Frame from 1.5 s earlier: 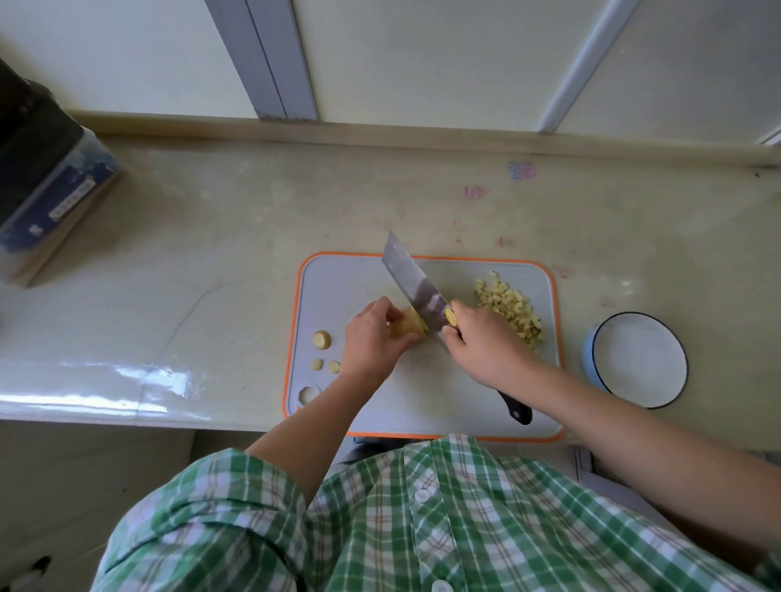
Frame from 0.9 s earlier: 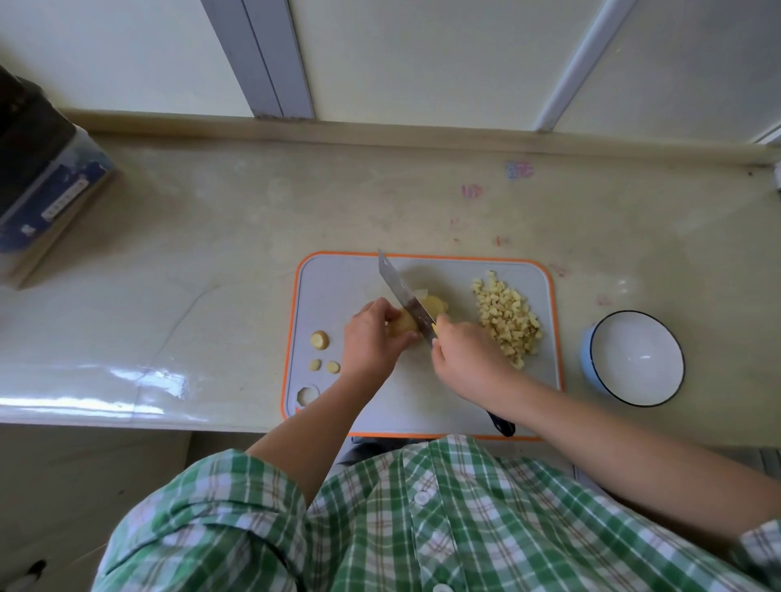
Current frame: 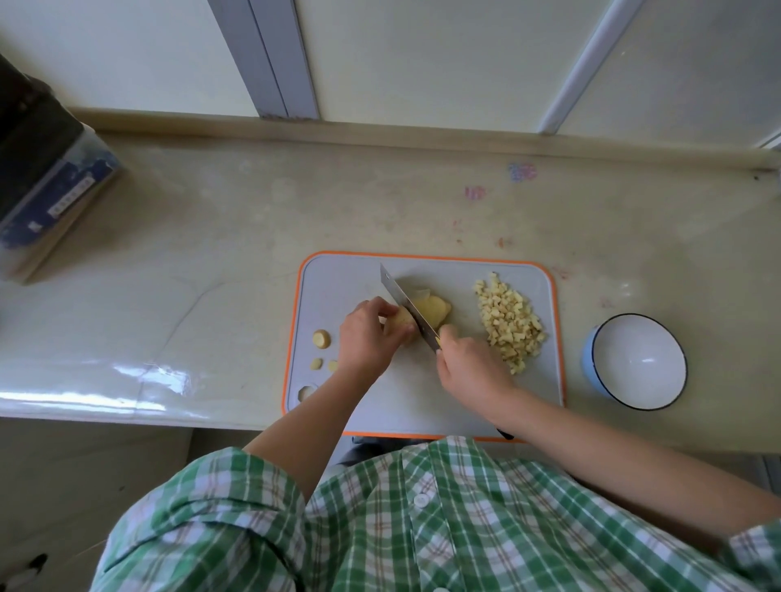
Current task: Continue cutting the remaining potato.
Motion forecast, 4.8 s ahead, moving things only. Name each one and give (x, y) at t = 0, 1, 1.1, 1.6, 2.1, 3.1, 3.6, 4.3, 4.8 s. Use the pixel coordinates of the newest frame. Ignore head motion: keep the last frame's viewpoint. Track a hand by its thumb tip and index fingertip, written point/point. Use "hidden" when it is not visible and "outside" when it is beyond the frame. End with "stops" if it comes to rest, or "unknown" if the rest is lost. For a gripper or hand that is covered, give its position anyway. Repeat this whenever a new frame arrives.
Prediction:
steel cleaver with black handle: (420, 321) (428, 313) (429, 313) (428, 316) (414, 312) (426, 316) (416, 315) (423, 305) (420, 314)
right hand: (442, 345)/(445, 348) (447, 334)/(460, 336) (448, 335)/(461, 337) (449, 340)/(461, 343) (433, 333)/(440, 337) (446, 340)/(457, 344) (430, 338)/(436, 343) (441, 328)/(446, 329) (438, 339)/(447, 344)

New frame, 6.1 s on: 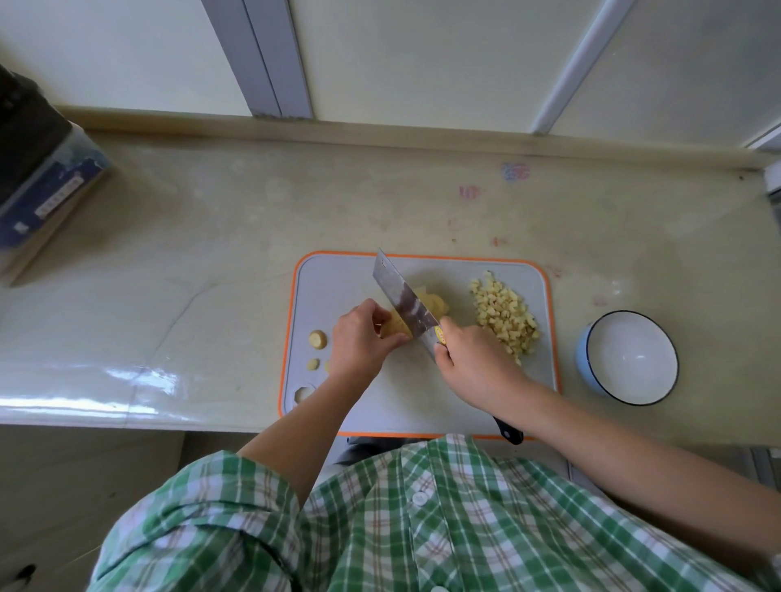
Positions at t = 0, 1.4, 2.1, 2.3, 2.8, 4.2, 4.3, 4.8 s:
steel cleaver with black handle: (417, 314) (415, 302) (406, 311) (402, 310) (408, 308) (396, 308) stops
left hand: (409, 336)/(387, 322) (399, 336)/(388, 322) (397, 339)/(389, 323) (397, 337)/(388, 321) (400, 336)/(390, 320) (390, 341)/(381, 326) stops
right hand: (438, 339)/(449, 343) (430, 326)/(435, 326) (422, 337)/(428, 340) (420, 334)/(426, 336) (421, 327)/(432, 333) (410, 332)/(418, 338) stops

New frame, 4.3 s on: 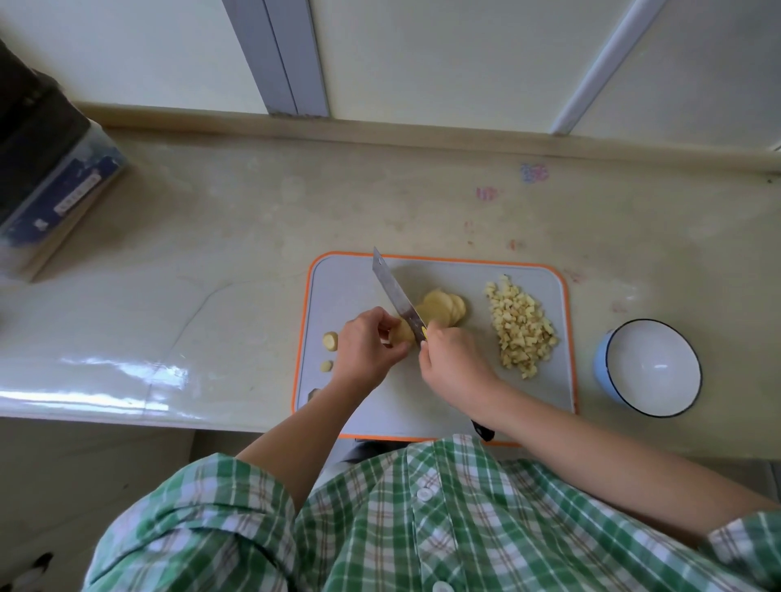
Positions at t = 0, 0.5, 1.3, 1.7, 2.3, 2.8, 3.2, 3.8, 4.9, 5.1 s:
steel cleaver with black handle: (409, 311) (407, 311) (423, 321) (408, 317) (417, 308) (420, 319) (417, 319) (412, 313) (420, 323) (404, 318)
right hand: (424, 338)/(430, 345) (420, 338)/(430, 345) (443, 345)/(453, 355) (423, 343)/(430, 347) (431, 332)/(440, 336) (440, 344)/(451, 352) (435, 340)/(444, 350) (424, 335)/(436, 342) (440, 348)/(451, 360) (419, 345)/(428, 351)

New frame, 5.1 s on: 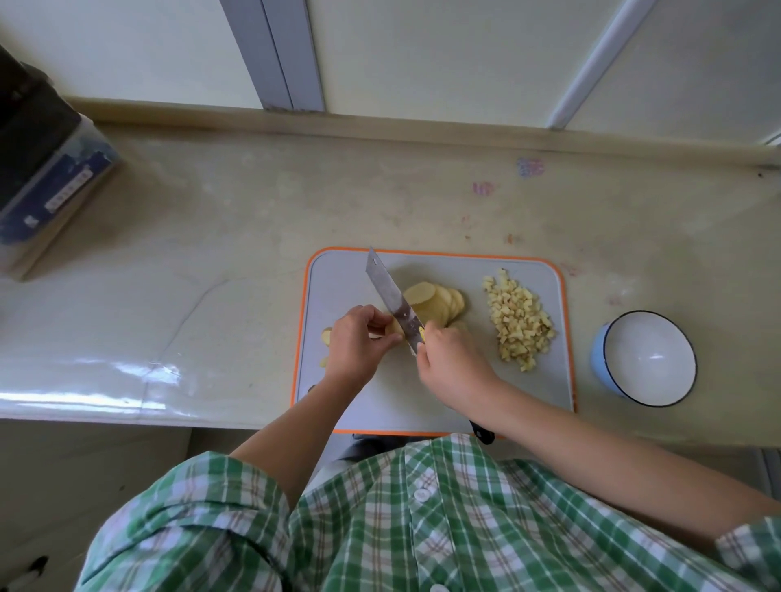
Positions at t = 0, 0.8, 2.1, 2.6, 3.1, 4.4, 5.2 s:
steel cleaver with black handle: (405, 312) (380, 296) (395, 286) (380, 314) (384, 317) (385, 312) (378, 303)
peeled potato piece: (393, 328) (374, 317) (385, 301) (366, 319) stops
left hand: (396, 338)/(385, 328) (381, 327)/(369, 313) (377, 313)/(358, 325) (370, 316)/(364, 330) (369, 321)/(362, 328) (368, 320)/(366, 327) (365, 313)/(373, 323)
right hand: (420, 339)/(429, 345) (394, 324)/(406, 329) (414, 309)/(423, 316) (401, 333)/(410, 340) (409, 337)/(422, 345) (410, 332)/(423, 342) (401, 323)/(412, 330)

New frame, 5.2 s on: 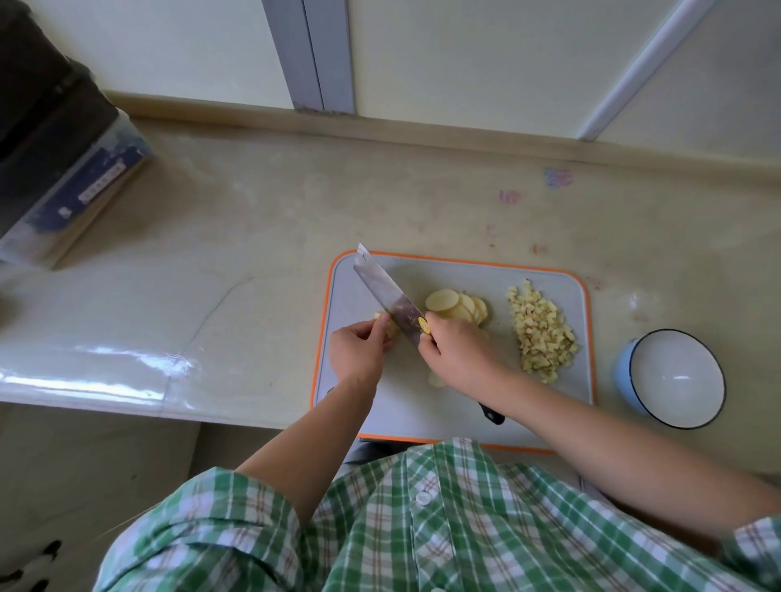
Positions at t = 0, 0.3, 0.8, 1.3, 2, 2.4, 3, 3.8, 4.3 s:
steel cleaver with black handle: (403, 309) (406, 314) (398, 306) (392, 306) (408, 316) (401, 309) (390, 306) (497, 276) (520, 291)
left hand: (387, 317)/(395, 328) (389, 318)/(396, 326) (391, 319)/(400, 328) (386, 317)/(397, 339) (384, 315)/(399, 329) (386, 315)/(400, 336) (385, 313)/(397, 338) (403, 340)/(414, 288) (383, 294)/(373, 265)
right hand: (425, 329)/(435, 337) (429, 336)/(440, 345) (416, 331)/(425, 341) (410, 329)/(420, 337) (427, 338)/(442, 350) (420, 332)/(429, 343) (407, 330)/(416, 336) (506, 298)/(516, 312) (528, 319)/(536, 330)

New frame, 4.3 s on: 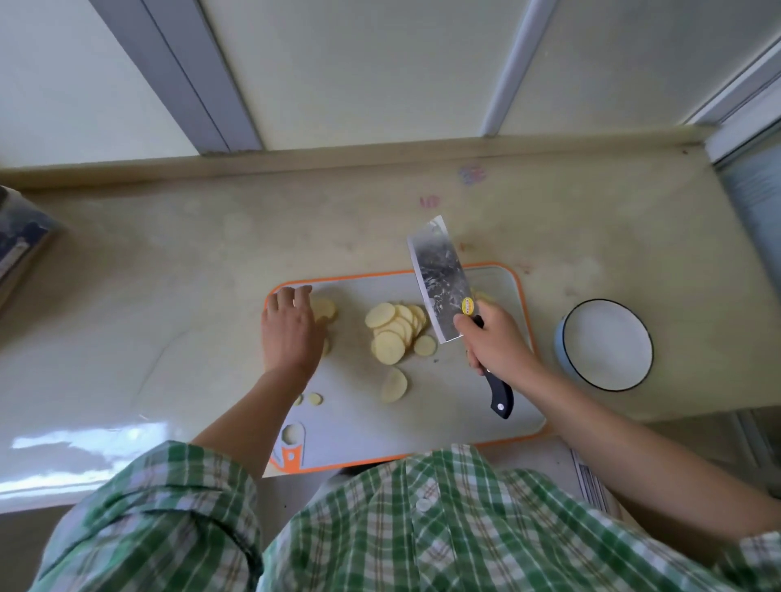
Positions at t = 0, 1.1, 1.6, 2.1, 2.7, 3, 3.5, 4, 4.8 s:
steel cleaver with black handle: (447, 293) (462, 303) (476, 300) (455, 322) (381, 381) (386, 356) (391, 355) (405, 339) (453, 324)
pile of round potato slices: (393, 330) (356, 307) (332, 307) stops
thick round potato slice: hidden (417, 317) (388, 312) (357, 306) (286, 390) (261, 419) (288, 395) (293, 393) (413, 355)
left hand: (321, 321)/(307, 294) (360, 318)/(344, 296) (408, 328)/(419, 318) (361, 306)/(354, 300) (297, 381)/(291, 378) (275, 404)/(270, 401) (300, 381)/(306, 371) (287, 379)/(281, 383) (398, 367)/(397, 361)
right hand: (460, 317)/(469, 326) (478, 325)/(486, 336) (488, 321)/(496, 333) (470, 341)/(481, 354) (383, 413)/(390, 425) (392, 388)/(394, 398) (405, 378)/(414, 399) (421, 360)/(436, 376) (469, 344)/(489, 359)

